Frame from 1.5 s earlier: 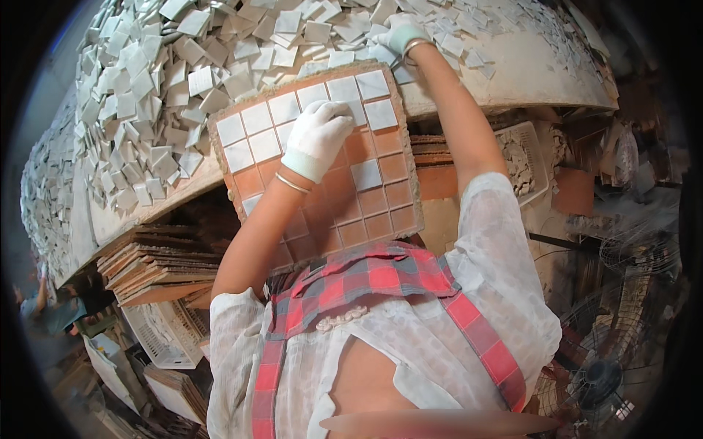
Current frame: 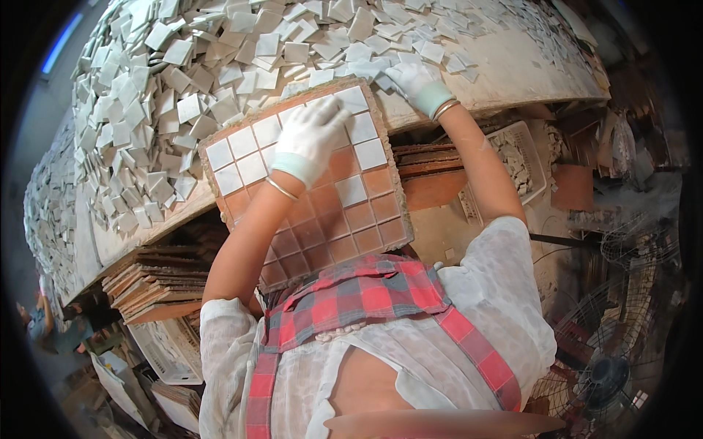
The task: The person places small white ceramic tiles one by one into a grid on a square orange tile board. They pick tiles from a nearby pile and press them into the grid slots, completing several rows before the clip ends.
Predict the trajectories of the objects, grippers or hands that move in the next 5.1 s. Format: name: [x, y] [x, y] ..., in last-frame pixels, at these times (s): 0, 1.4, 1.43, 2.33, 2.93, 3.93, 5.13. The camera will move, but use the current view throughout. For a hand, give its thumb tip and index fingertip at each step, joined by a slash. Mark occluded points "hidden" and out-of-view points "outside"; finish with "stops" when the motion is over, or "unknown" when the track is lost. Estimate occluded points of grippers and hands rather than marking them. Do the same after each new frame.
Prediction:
small white square tile: [387, 80] hidden hidden [368, 155] stops
small white square tile: hidden [257, 138] [257, 140] [294, 176] hidden [293, 180] [293, 180]
small white square tile: hidden hidden hidden hidden hidden [260, 155] [238, 205]
left hand: [337, 137]/[346, 108] [258, 139]/[262, 129] [264, 146]/[262, 131] [288, 198]/[290, 180] [298, 191]/[297, 167] [259, 164]/[248, 142] [245, 214]/[242, 201]
right hand: [394, 88]/[386, 72] [348, 182]/[338, 175] [345, 184]/[336, 179] [298, 50]/[281, 20] [306, 85]/[291, 69] [315, 161]/[310, 110] [280, 181]/[278, 175]

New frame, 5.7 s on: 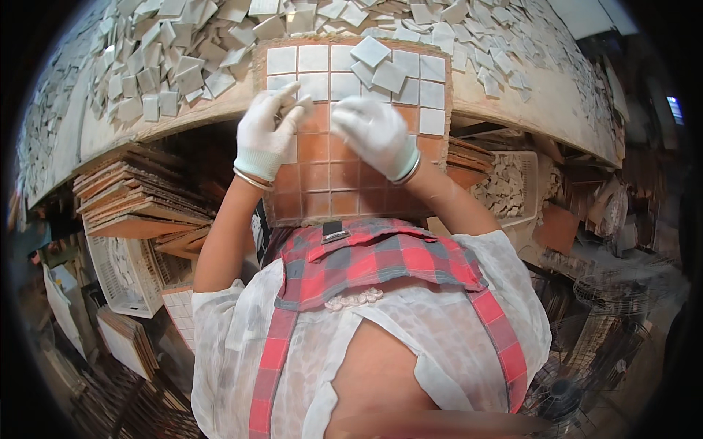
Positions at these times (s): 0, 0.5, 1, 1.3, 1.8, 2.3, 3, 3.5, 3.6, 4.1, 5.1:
small white square tile: [303, 104] [307, 115] [314, 121] stops
small white square tile: [389, 77] [389, 77] [405, 114] [401, 117] hidden hidden [404, 119] stops
small white square tile: [369, 52] [369, 52] [369, 52] [369, 52] [352, 69] [337, 80] [316, 96] [315, 127] [311, 137] [315, 145] [315, 146]
small white square tile: [365, 72] [365, 72] [365, 72] [365, 72] [376, 85] [373, 134] [375, 140] stops
left hand: [303, 114]/[300, 88] [303, 131]/[302, 118] [301, 137]/[309, 125] [310, 132]/[317, 123] [342, 72]/[341, 40] [357, 119]/[374, 82] [305, 92]/[308, 78] [303, 134]/[303, 128] [300, 146]/[304, 143] [309, 154]/[306, 137] [314, 160]/[319, 151]
right hand: [338, 126]/[341, 110] [383, 93]/[404, 64] [413, 124]/[419, 118] [403, 125]/[405, 115] [376, 97]/[389, 85] [380, 127]/[381, 117] outside [359, 20]/[352, 5] [355, 57]/[339, 37] [381, 108]/[375, 75] [407, 74]/[392, 82]

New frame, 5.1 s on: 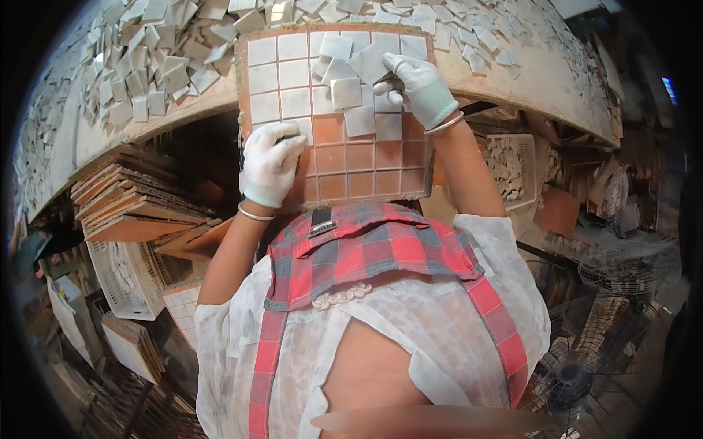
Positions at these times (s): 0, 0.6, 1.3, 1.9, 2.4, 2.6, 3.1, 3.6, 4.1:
small white square tile: [386, 79] [337, 133] [329, 130] stops
small white square tile: [346, 92] [348, 92] [295, 172] [295, 159] [301, 161] stops
small white square tile: [371, 66] [371, 66] [405, 44] [419, 127] hidden hidden hidden [418, 128] [418, 128]
small white square tile: [339, 72] [339, 72] [339, 72] [339, 72] [339, 72] [336, 74] [354, 134] [332, 158] [332, 158]
small white square tile: [336, 46] [336, 46] [336, 46] [336, 46] [336, 46] [336, 46] [312, 35] [268, 96] [272, 164]
small white square tile: [322, 68] [322, 68] [322, 68] [322, 68] [322, 68] [322, 68] [322, 68] [322, 68] [341, 73]
left hand: [300, 146]/[304, 137] [341, 96]/[344, 76] [293, 185]/[292, 170] [293, 171]/[297, 163] [297, 170]/[303, 161] [289, 111]/[293, 92] [301, 37]/[304, 23] [244, 95]/[273, 86] [270, 180]/[281, 158]
right hand: [387, 54]/[373, 64] [334, 143]/[340, 135] [418, 40]/[409, 46] [427, 132]/[428, 121] [396, 108]/[396, 86] [345, 82]/[339, 60] [368, 142]/[358, 133] [341, 140]/[341, 125] [344, 83]/[357, 65]

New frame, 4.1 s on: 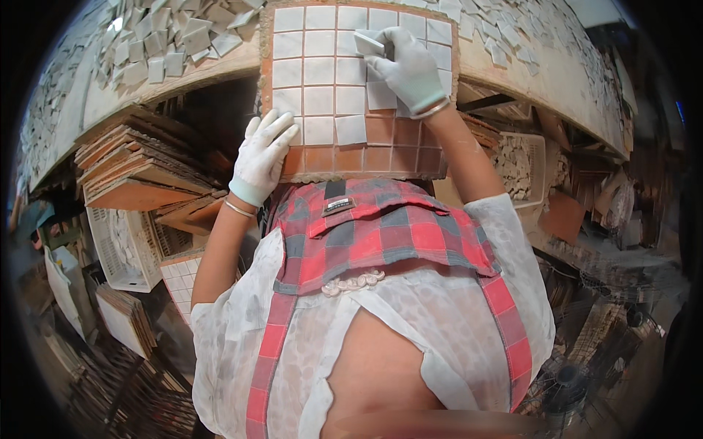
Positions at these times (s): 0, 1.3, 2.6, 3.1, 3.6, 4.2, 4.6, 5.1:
small white square tile: [369, 44] [379, 131] stops
small white square tile: hidden [369, 42] [410, 134] stops
grey-veined white square tile: hidden hidden hidden hidden hidden outside outside [365, 26]
left hand: [285, 147]/[298, 125] [343, 148]/[360, 128] [378, 98]/[396, 69] [394, 82]/[407, 55] [384, 96]/[397, 66] [355, 3]/outside outside [348, 35]/[350, 31]
right hand: [368, 58]/[382, 42] [372, 76]/[370, 50] [412, 147]/[409, 121] [422, 115]/[432, 102] outside [452, 4]/[455, 2] outside [495, 34]/[501, 31]

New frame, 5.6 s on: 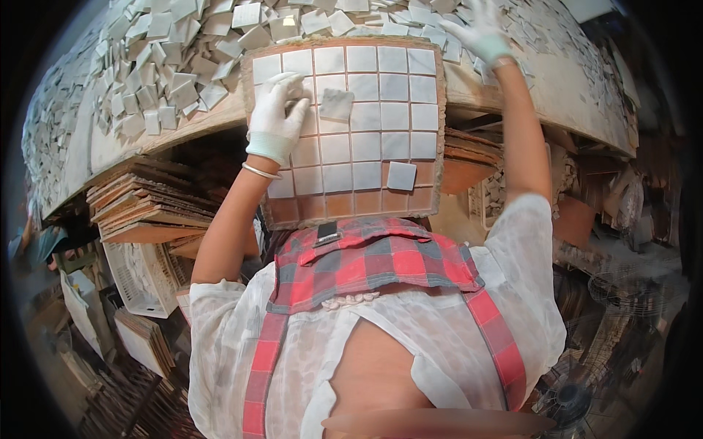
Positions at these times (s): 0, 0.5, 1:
grey-veined white square tile: [336, 105] [331, 101] [311, 208]
left hand: [304, 101]/[299, 77] [326, 118]/[319, 95] [304, 226]/[307, 214]
right hand: [450, 21]/outside outside [440, 5]/[439, 3]

